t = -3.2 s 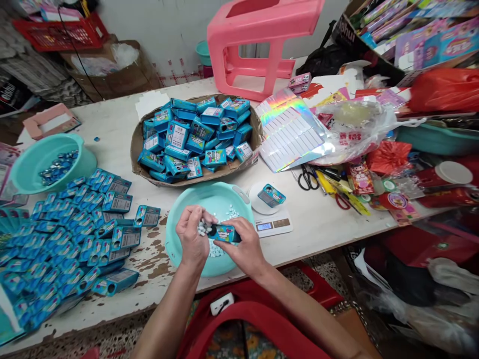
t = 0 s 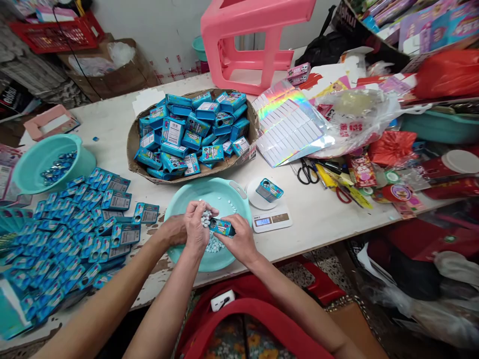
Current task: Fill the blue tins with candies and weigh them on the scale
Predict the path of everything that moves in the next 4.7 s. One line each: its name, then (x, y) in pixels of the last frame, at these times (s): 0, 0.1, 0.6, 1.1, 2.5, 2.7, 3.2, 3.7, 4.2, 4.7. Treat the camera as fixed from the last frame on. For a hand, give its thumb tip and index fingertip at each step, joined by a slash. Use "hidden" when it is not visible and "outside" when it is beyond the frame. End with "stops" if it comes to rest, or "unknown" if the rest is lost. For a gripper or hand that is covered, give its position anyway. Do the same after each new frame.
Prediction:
blue candy tin: (221, 227) (221, 226) (223, 225) (230, 222) (317, 203) stops
blue candy tin: (269, 190) (269, 190) (269, 190) (269, 190) (269, 190) (270, 187) (233, 209) (249, 206) (272, 190) (270, 189)
right hand: (216, 233)/(221, 221) (217, 232)/(222, 221) (219, 231)/(224, 218) (228, 228)/(235, 215) (290, 201)/(314, 192) (269, 192)/(279, 186) (234, 214)/(233, 203) (250, 211)/(253, 199) (271, 194)/(279, 187) (295, 227)/(296, 223)

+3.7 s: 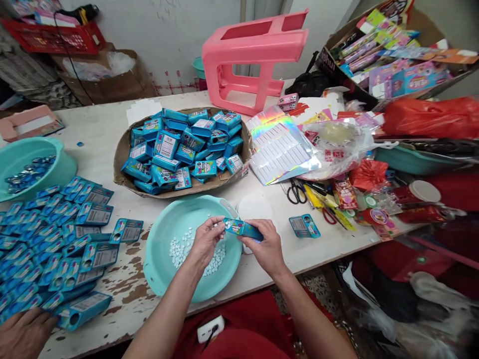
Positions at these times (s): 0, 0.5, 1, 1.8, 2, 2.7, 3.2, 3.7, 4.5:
blue candy tin: (304, 226) (304, 226) (304, 226) (304, 226) (304, 226) (304, 226) (308, 229) (296, 229) (235, 235)
blue candy tin: (241, 228) (263, 211) (262, 210) (262, 210) (262, 210) (263, 209) (258, 205) (123, 238) (132, 247)
left hand: (223, 223)/(222, 218) (213, 231)/(213, 231) (211, 239)/(212, 235) (241, 215)/(239, 220) (263, 204)/(261, 205) (267, 205)/(261, 197) (254, 210)/(249, 210) (125, 242)/(116, 250) (207, 259)/(198, 255)
right hand: (242, 236)/(246, 224) (263, 216)/(271, 208) (286, 252)/(286, 246) (286, 250)/(286, 247) (290, 249)/(289, 247) (294, 250)/(292, 247) (303, 232)/(321, 231) (290, 230)/(298, 227) (225, 239)/(234, 231)

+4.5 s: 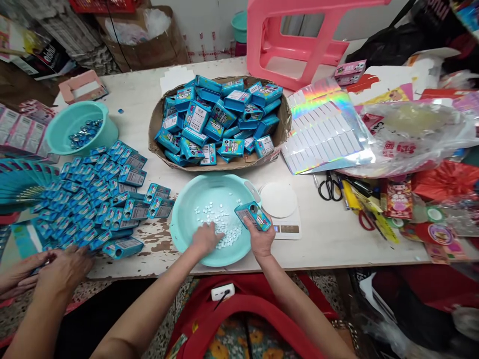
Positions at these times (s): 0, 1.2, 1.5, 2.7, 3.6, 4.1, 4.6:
blue candy tin: (253, 216) (227, 229) (230, 227) (282, 200) stops
left hand: (223, 232)/(215, 227) (208, 202)/(212, 213) (209, 198)/(219, 207) (234, 216)/(233, 215) (246, 234)/(246, 229) (239, 197)/(238, 208) (295, 164)/(290, 177)
right hand: (245, 218)/(254, 213) (225, 235)/(229, 226) (230, 234)/(233, 226) (320, 233)/(321, 226) (299, 255)/(299, 251) (307, 255)/(306, 252) (324, 258)/(321, 255)

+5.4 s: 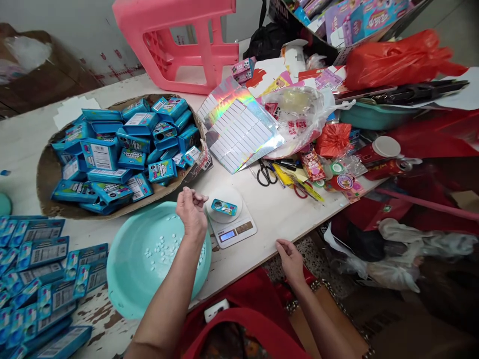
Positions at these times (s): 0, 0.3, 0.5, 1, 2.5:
blue candy tin: (224, 208) (224, 208) (224, 208) (225, 209) (103, 280)
teal plastic basin with candies: (159, 259) (159, 259) (159, 259) (159, 259) (189, 270)
left hand: (187, 189)/(193, 195) (161, 207)/(168, 213) (171, 212)/(174, 216) (222, 211)/(218, 203) (84, 308)/(72, 305)
right hand: (278, 245)/(278, 242) (279, 248)/(279, 245) (276, 251)/(276, 248) (276, 251)/(276, 248) (217, 325)/(219, 287)

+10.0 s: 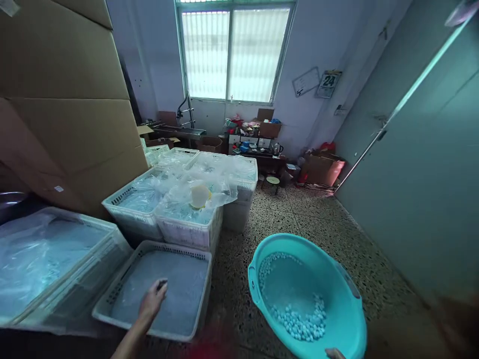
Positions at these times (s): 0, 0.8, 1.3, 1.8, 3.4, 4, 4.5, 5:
teal plastic basin with candies: hidden (230, 175) (224, 166) stops
clear plastic crate liner bag: (196, 202) (196, 202) (196, 202) (197, 202) (203, 217) (197, 213) (200, 223) (195, 220)
left hand: (170, 282)/(169, 282) (181, 178)/(180, 180) (170, 165)/(164, 161) (181, 189)/(182, 189) (186, 224)/(187, 226) (155, 202)/(152, 206) (140, 203)/(141, 206) unknown

